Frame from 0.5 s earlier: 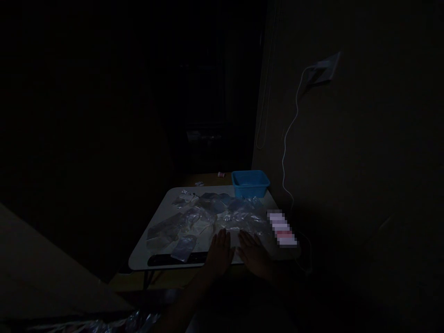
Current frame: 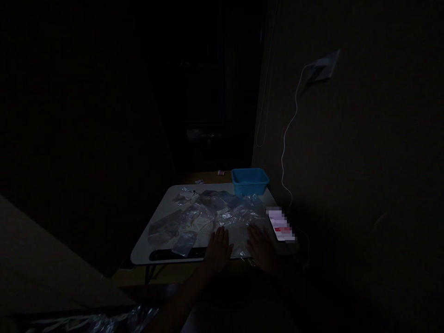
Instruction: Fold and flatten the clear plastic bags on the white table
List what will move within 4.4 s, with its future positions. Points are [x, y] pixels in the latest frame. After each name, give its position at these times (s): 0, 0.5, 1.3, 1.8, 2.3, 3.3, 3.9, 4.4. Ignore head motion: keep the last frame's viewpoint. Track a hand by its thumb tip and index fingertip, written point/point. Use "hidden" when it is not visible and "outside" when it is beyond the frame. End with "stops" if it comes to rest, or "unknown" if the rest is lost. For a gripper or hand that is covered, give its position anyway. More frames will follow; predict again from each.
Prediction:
left hand: [231, 245]/[228, 232] [231, 253]/[230, 239] [232, 249]/[230, 234] [230, 256]/[230, 238] [230, 255]/[231, 238] unknown
right hand: [248, 243]/[245, 229] [253, 240]/[252, 229] [264, 241]/[259, 234] [234, 252]/[232, 236] [242, 237]/[239, 228] [241, 226]/[235, 214] [233, 243]/[228, 230] [244, 228]/[241, 218]

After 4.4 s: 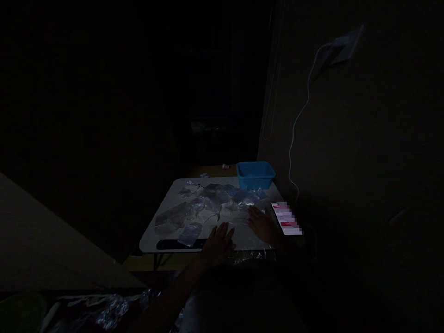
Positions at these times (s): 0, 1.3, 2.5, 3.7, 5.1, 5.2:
left hand: [234, 246]/[235, 230] [231, 229]/[227, 216] [229, 230]/[224, 218] [232, 239]/[230, 224] unknown
right hand: [249, 221]/[245, 211] [256, 226]/[255, 217] [252, 248]/[251, 232] [246, 237]/[244, 224] [237, 234]/[232, 222] [238, 230]/[235, 218]

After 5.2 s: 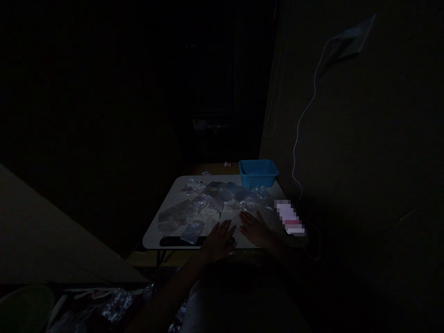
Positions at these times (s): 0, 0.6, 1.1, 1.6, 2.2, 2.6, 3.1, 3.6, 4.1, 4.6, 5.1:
large clear plastic bag: [246, 221] [245, 223] [246, 224] [245, 224] [247, 224] [237, 197] [239, 194] [249, 214] [253, 218] stops
left hand: [234, 245]/[236, 227] [219, 257]/[228, 237] [223, 244]/[229, 239] [222, 234]/[230, 236] [228, 243]/[236, 232] [218, 183]/[220, 181] [229, 185]/[230, 183] [236, 240]/[240, 239] [248, 257]/[259, 239] [264, 255]/[265, 241] [259, 249]/[263, 243]
right hand: [240, 228]/[237, 217] [250, 218]/[248, 209] [275, 242]/[260, 225] [264, 244]/[254, 224] [269, 219]/[263, 217] [256, 179]/[251, 176] [249, 184]/[245, 183] [266, 229]/[256, 224] [281, 244]/[277, 244] [282, 230]/[276, 226] [278, 223]/[274, 219]

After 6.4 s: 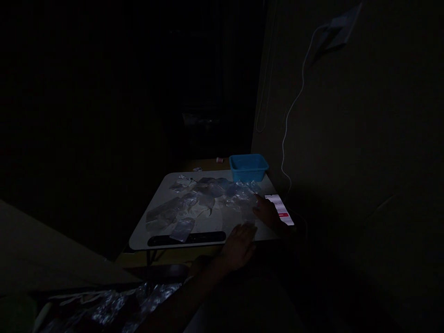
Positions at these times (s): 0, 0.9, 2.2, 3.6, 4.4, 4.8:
large clear plastic bag: [243, 210] [238, 216] [238, 213] [236, 214] stops
left hand: [253, 248]/[258, 231] [220, 242]/[228, 234] [234, 223]/[237, 215] [231, 220]/[233, 212] [223, 211]/[226, 208] [221, 211]/[225, 206]
right hand: [254, 209]/[253, 195] [246, 215]/[239, 209] [248, 220]/[241, 212] [242, 217]/[235, 211] stops

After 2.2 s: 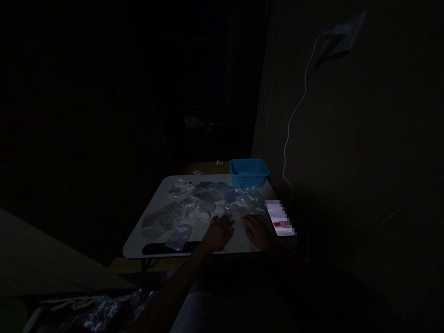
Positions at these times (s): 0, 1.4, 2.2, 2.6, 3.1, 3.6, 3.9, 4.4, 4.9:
left hand: [233, 230]/[236, 222] [230, 227]/[232, 219] [222, 217]/[226, 214] [220, 217]/[224, 212] [220, 217]/[225, 213] stops

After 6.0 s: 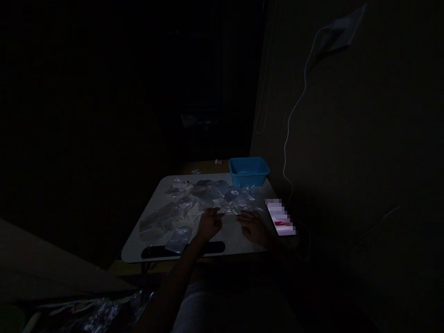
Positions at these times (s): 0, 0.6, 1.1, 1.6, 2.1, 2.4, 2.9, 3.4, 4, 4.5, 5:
large clear plastic bag: [232, 222] [233, 222] [233, 222] [233, 222] [233, 222] [233, 221] [234, 221] [240, 223] [240, 225] [239, 224] [241, 228]
left hand: [220, 219]/[225, 214] [220, 219]/[225, 216] [219, 219]/[225, 214] [219, 221]/[225, 216] [219, 220]/[224, 214] [221, 218]/[225, 216] [220, 220]/[225, 214] [217, 245]/[228, 229] [224, 254]/[232, 247] [222, 247]/[230, 240] [223, 245]/[229, 242]
right hand: [244, 229]/[234, 222] [244, 229]/[234, 222] [244, 229]/[234, 221] [245, 229]/[234, 218] [243, 229]/[234, 221] [243, 229]/[234, 221] [247, 226]/[238, 212] [267, 246]/[254, 227] [257, 244]/[247, 237] [256, 243]/[249, 240] [257, 240]/[250, 238]

